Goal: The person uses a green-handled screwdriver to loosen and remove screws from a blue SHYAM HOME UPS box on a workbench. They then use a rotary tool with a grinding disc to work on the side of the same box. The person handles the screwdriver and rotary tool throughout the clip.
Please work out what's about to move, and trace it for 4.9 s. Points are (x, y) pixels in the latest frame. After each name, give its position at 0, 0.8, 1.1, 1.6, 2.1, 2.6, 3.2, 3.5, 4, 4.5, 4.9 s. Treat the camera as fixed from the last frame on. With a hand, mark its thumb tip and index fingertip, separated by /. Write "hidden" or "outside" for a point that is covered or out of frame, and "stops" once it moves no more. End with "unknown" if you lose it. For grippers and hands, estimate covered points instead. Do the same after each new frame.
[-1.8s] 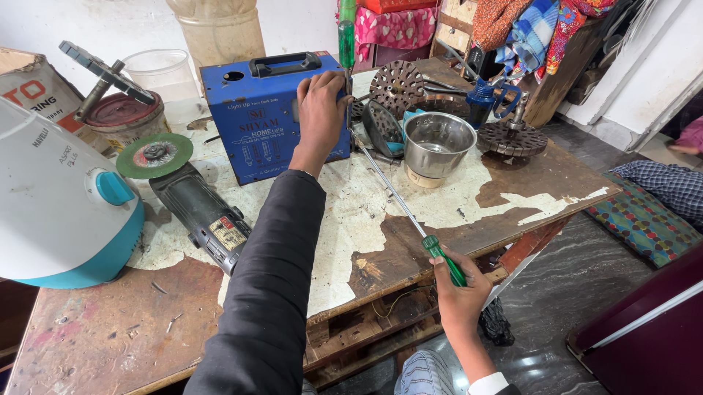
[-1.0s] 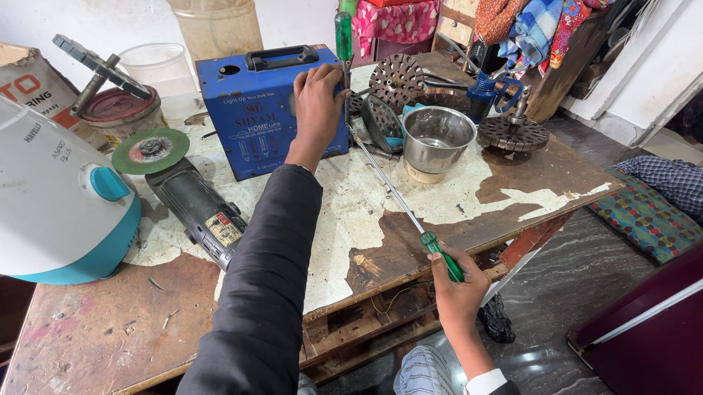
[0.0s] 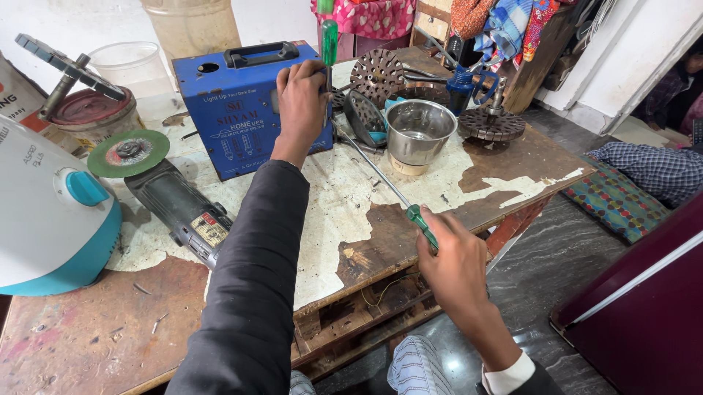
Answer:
shorter green-handled screwdriver: (328, 66) (335, 63) (338, 68) (311, 142) (322, 157) stops
left hand: (330, 98)/(328, 81) (338, 92)/(331, 82) (341, 94)/(334, 85) (319, 145)/(317, 142) (337, 144)/(341, 160) (347, 147)/(362, 155) (355, 144)/(361, 154) (359, 146)/(363, 150) (338, 139)/(330, 119) stops
right hand: (422, 234)/(423, 208) (419, 239)/(420, 212) (420, 242)/(421, 215) (423, 233)/(431, 217) (406, 233)/(421, 216) (417, 233)/(420, 219) (412, 232)/(429, 211) (414, 240)/(414, 228) (422, 232)/(430, 219) (435, 221)/(450, 214) (426, 234)/(438, 224)

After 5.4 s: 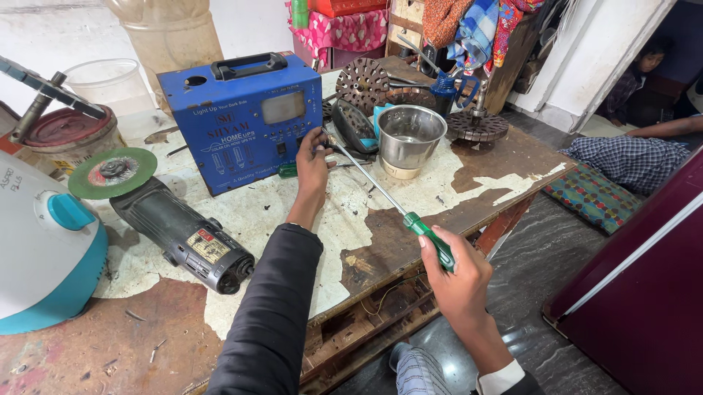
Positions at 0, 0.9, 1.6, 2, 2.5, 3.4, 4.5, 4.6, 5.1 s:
long green-handled screwdriver: (395, 204) (397, 199) (404, 197) (411, 188) (416, 185) (406, 190) (399, 198) stops
right hand: (425, 240)/(435, 229) (423, 241)/(430, 229) (440, 224)/(443, 217) (441, 220)/(446, 210) (451, 215)/(457, 205) (438, 226)/(444, 210) (431, 234)/(435, 223) (432, 234)/(437, 223) (429, 239)/(434, 228)

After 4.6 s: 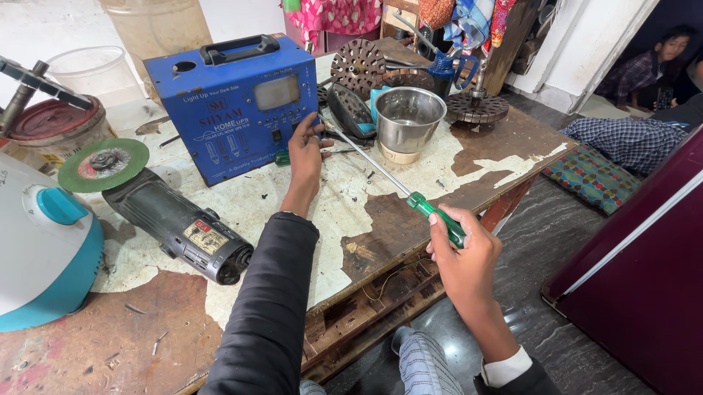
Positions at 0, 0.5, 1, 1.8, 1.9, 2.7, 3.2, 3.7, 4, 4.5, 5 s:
right hand: (432, 219)/(438, 208) (430, 224)/(435, 213) (449, 220)/(450, 212) (450, 218)/(449, 210) (450, 218)/(449, 210) (434, 226)/(437, 217) (430, 226)/(436, 213) (428, 227)/(434, 213) (429, 226)/(435, 214) (435, 229)/(428, 226) (436, 229)/(430, 225)

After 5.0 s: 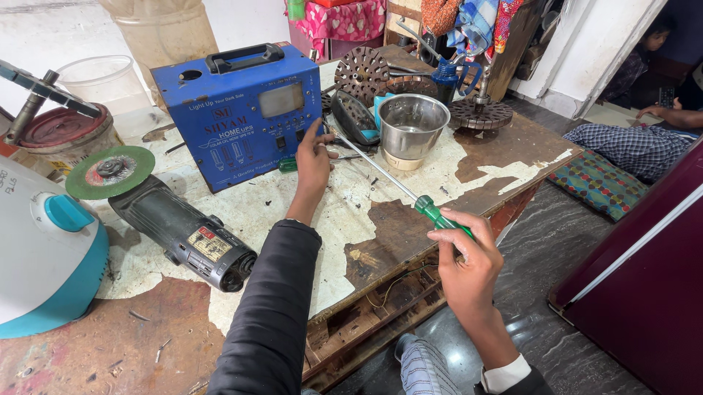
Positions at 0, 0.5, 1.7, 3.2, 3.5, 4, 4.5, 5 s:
right hand: (440, 236)/(434, 231) (436, 231)/(453, 210) (432, 235)/(440, 220) (439, 231)/(437, 220) (442, 226)/(442, 214) (431, 237)/(430, 225) (444, 222)/(462, 201) (433, 227)/(443, 215)

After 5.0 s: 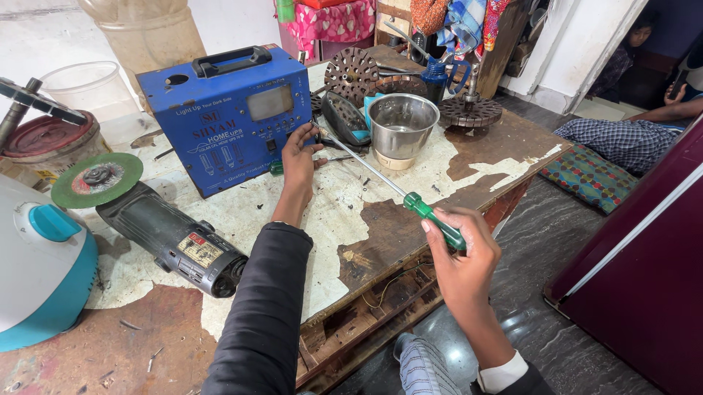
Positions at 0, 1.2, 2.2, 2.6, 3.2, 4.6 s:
long green-handled screwdriver: (395, 188) (393, 189) (402, 182) (407, 180) (405, 177) (404, 191)
left hand: (310, 152)/(309, 125) (314, 152)/(309, 125) (312, 150)/(309, 125) (312, 150)/(310, 124) (311, 152)/(309, 126) (312, 162)/(319, 171)
right hand: (427, 225)/(436, 213) (428, 224)/(436, 212) (437, 218)/(450, 204) (446, 209)/(454, 203) (443, 211)/(450, 199) (319, 141)/(320, 142)

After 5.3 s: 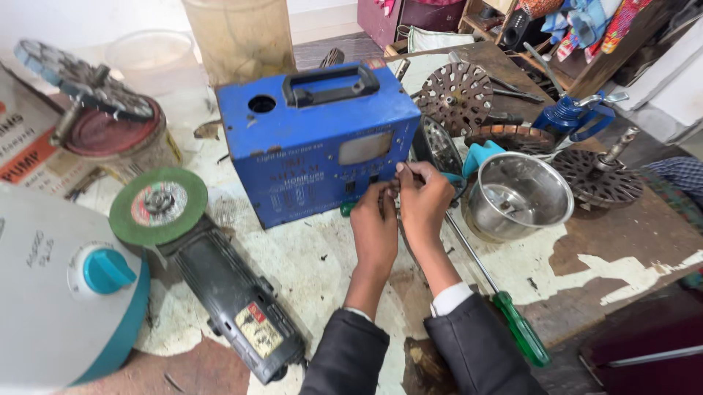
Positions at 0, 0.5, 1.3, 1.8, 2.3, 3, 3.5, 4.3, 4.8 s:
left hand: (387, 194)/(389, 184) (398, 178)/(399, 178) (399, 175)/(399, 175) (400, 176)/(399, 177) (399, 175)/(401, 183) (402, 176)/(403, 184) stops
right hand: (401, 166)/(401, 173) (405, 146)/(409, 153) (407, 144)/(405, 148) (406, 148)/(407, 150) (406, 146)/(406, 155) (407, 147)/(407, 149) (404, 150)/(410, 155) (404, 151)/(409, 148) (406, 148)/(409, 156)

